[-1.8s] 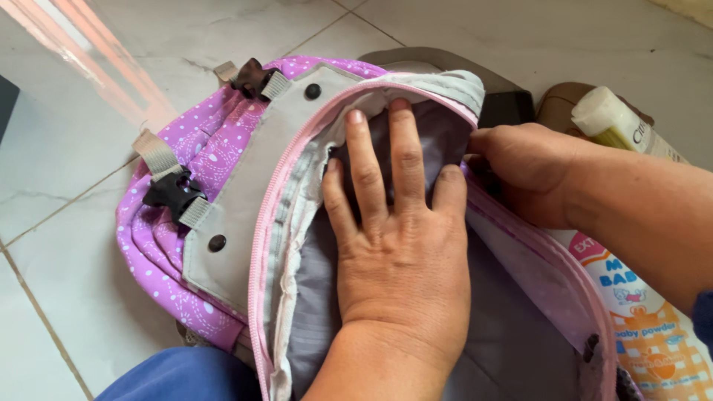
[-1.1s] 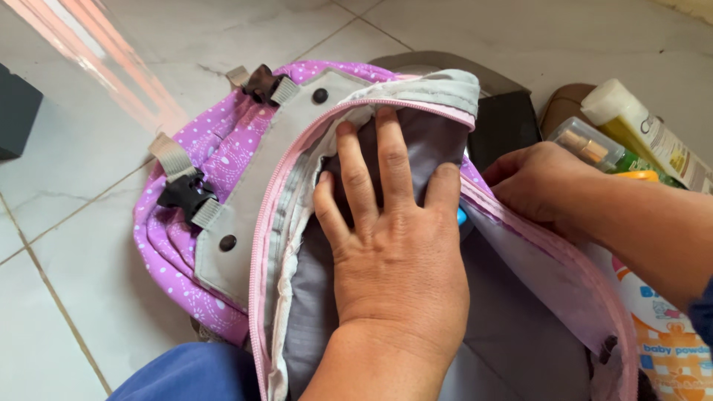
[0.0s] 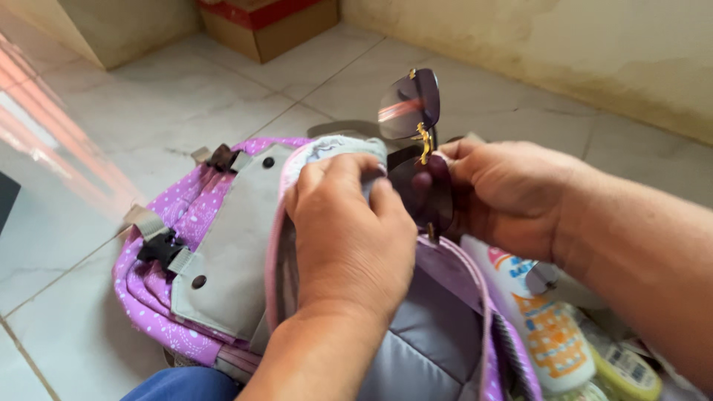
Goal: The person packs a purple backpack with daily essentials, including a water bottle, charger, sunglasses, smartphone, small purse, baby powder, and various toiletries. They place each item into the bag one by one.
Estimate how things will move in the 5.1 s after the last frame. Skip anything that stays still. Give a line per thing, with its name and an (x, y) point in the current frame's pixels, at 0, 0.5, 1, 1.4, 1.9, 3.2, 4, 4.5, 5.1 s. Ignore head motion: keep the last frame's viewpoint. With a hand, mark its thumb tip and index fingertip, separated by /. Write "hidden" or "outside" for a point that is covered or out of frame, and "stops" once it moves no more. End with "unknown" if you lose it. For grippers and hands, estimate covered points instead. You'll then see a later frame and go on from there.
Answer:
purple and grey backpack: (284, 267) (292, 307) (292, 307) (292, 307) (299, 293) (305, 284) (309, 282) stops
purple-tinted sunglasses: (421, 150) (454, 215) (502, 219) (505, 221) (490, 217) (429, 228) (419, 278) (404, 329) (376, 257)
left hand: (385, 181)/(373, 166) (448, 205)/(447, 222) (365, 271)/(370, 255) (377, 282)/(388, 270) (386, 287)/(392, 283) (417, 320)/(414, 276) (345, 315)/(347, 271) (340, 283)/(318, 259) (339, 273)/(330, 264)
right hand: (437, 168)/(418, 160) (474, 196)/(451, 228) (522, 220)/(487, 224) (527, 222)/(479, 227) (505, 220)/(461, 224) (435, 219)/(393, 228) (420, 278)/(409, 295) (395, 307)/(411, 347) (367, 271)/(392, 247)

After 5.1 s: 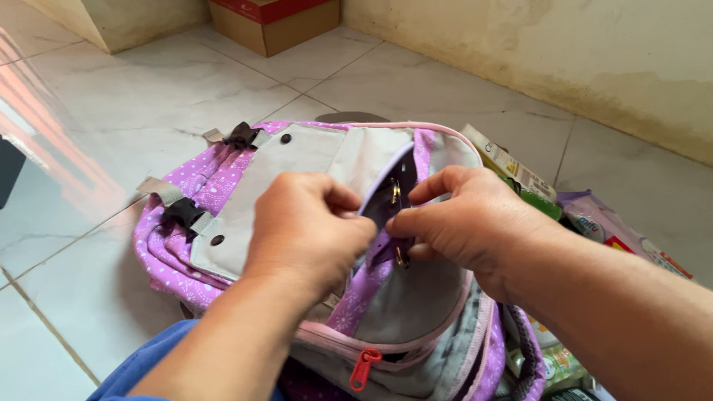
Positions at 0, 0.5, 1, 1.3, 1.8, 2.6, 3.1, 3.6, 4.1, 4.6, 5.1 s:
purple and grey backpack: (323, 245) (329, 246) (327, 248) (324, 246) (308, 218) stops
black smartphone: hidden hidden hidden (419, 137) (419, 137) (419, 137) (436, 138) (456, 119) (506, 104) (491, 166) (402, 172)
left hand: (366, 220)/(356, 215) (373, 216)/(366, 210) (377, 225)/(375, 221) (400, 241)/(398, 245) (471, 164)/(471, 161) (427, 111)/(421, 135) (427, 148)/(414, 160) (440, 136)/(429, 143) (465, 110)/(467, 118) (437, 145)/(444, 159) (322, 166)/(309, 172)
right hand: (389, 221)/(409, 205) (361, 226)/(367, 216) (374, 237)/(359, 224) (426, 224)/(416, 217) (545, 178)/(538, 168) (449, 144)/(432, 147) (449, 146)/(446, 152) (468, 138)/(450, 134) (503, 102)/(492, 103) (473, 159)/(457, 153) (423, 151)/(416, 155)

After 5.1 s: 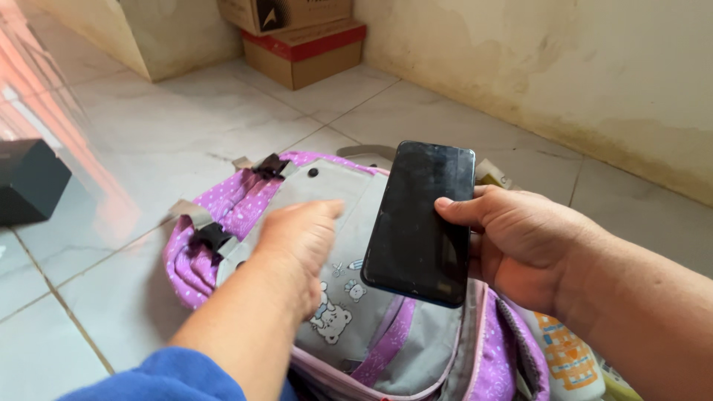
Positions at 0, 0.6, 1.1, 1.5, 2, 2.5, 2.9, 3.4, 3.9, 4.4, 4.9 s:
purple and grey backpack: (340, 273) (346, 274) (338, 272) (344, 272) (349, 272) (350, 271) (348, 271) (348, 270) (337, 263) (333, 263) (325, 263)
black smartphone: (421, 223) (364, 212) (363, 190) (396, 177) (417, 191) (421, 211) (405, 227) (389, 242) (344, 231) (322, 215) (295, 211)
left hand: (343, 203)/(329, 206) (257, 255)/(244, 263) (276, 223)/(277, 229) (352, 259)/(360, 266) (404, 309)/(392, 301) (313, 272)/(303, 244) (314, 270)/(307, 256) (294, 217)/(296, 217) (291, 204)/(289, 205) (291, 207)/(292, 208) (289, 213)/(290, 211)
right hand: (439, 195)/(432, 198) (395, 190)/(389, 189) (403, 159)/(393, 165) (432, 144)/(419, 139) (451, 160)/(445, 158) (450, 175)/(447, 181) (429, 195)/(422, 200) (413, 208)/(404, 221) (382, 216)/(376, 213) (347, 208)/(343, 211) (317, 204)/(308, 204)

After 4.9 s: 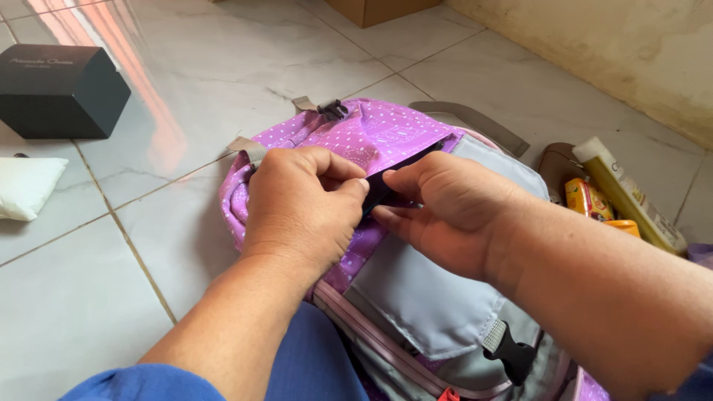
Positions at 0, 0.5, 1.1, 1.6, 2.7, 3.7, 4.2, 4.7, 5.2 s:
purple and grey backpack: (390, 245) (392, 248) (397, 242) (395, 246) (384, 247) (353, 211) stops
keys on a ring: hidden hidden hidden hidden hidden hidden (563, 204) (632, 179) (696, 235)
left hand: (361, 182)/(361, 180) (363, 196)/(363, 193) (508, 357)/(457, 242) (464, 303)/(451, 280) (405, 209)/(355, 152) (557, 198)/(548, 193) (549, 191)/(548, 185) (638, 182)/(626, 185) outside/(712, 237)
right hand: (391, 174)/(378, 173) (392, 175)/(381, 172) (538, 199)/(530, 184) (562, 250)/(553, 234) (593, 244)/(583, 233) (597, 189)/(580, 180) (596, 194)/(582, 183) (651, 198)/(636, 183) outside/(701, 220)

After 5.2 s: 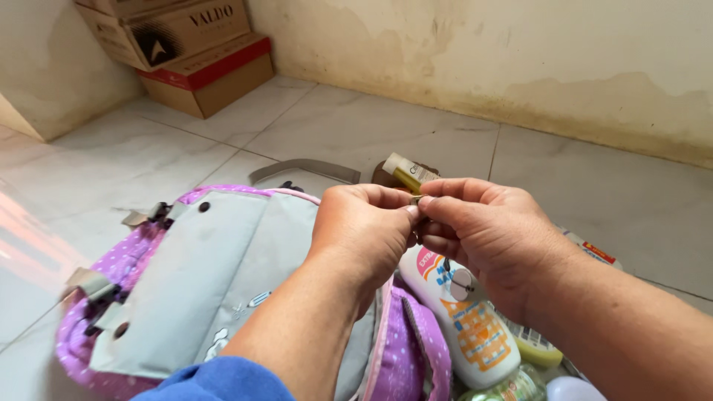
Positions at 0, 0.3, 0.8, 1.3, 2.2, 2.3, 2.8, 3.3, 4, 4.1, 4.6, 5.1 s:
purple and grey backpack: (239, 295) (239, 295) (239, 295) (258, 293) (276, 300) (278, 300) (284, 295) (276, 299) (228, 278) stops
keys on a ring: (416, 208) (419, 244) (414, 297) (393, 280) (326, 251) (316, 250) hidden hidden hidden hidden hidden hidden
grey handheld fan with black strap: (462, 284) (462, 284) (462, 284) (462, 284) (462, 284) (462, 284) (462, 284) (462, 284) (462, 284) (462, 284) (462, 284) (529, 273)
left hand: (421, 203)/(423, 207) (413, 255)/(406, 254) (369, 286)/(367, 296) (345, 305)/(327, 275) (286, 259)/(283, 262) (274, 255)/(274, 257) (248, 249)/(246, 246) (282, 263)/(280, 259) (360, 253)/(364, 255) (375, 242)/(376, 243) (430, 227)/(402, 224) (441, 244)/(417, 232)
right hand: (429, 201)/(424, 194) (425, 248)/(418, 239) (426, 290)/(424, 284) (403, 269)/(397, 261) (334, 251)/(326, 237) (327, 252)/(321, 236) (277, 261)/(267, 244) (309, 256)/(302, 241) (399, 242)/(393, 225) (417, 230)/(412, 219) (455, 230)/(453, 217) (448, 261)/(460, 243)

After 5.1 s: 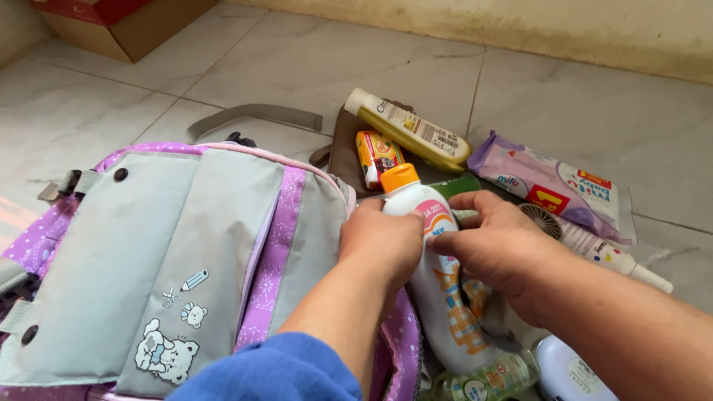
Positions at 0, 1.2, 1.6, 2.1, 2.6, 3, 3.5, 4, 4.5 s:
brown zippered purse: (350, 150) (349, 132) (322, 130) (310, 150) (360, 178) (405, 240) (460, 311) (429, 266) (477, 199)
white baby powder bottle with orange cap: (440, 267) (453, 289) stops
grey handheld fan with black strap: (524, 245) (526, 309) stops
left hand: (419, 218)/(392, 203) (362, 156)/(350, 162) (328, 147)/(317, 156) (272, 147)/(295, 150) (274, 122)/(345, 148) (334, 146)/(378, 179) (420, 249)/(460, 271) (349, 138)/(392, 177) (334, 219)/(342, 241)
right hand: (428, 237)/(443, 213) (385, 166)/(385, 178) (378, 150)/(378, 167) (393, 108)/(374, 152) (434, 155)/(401, 147) (487, 194)/(437, 189) (565, 52)/(515, 103) (481, 196)/(401, 223) (499, 193)/(483, 162)

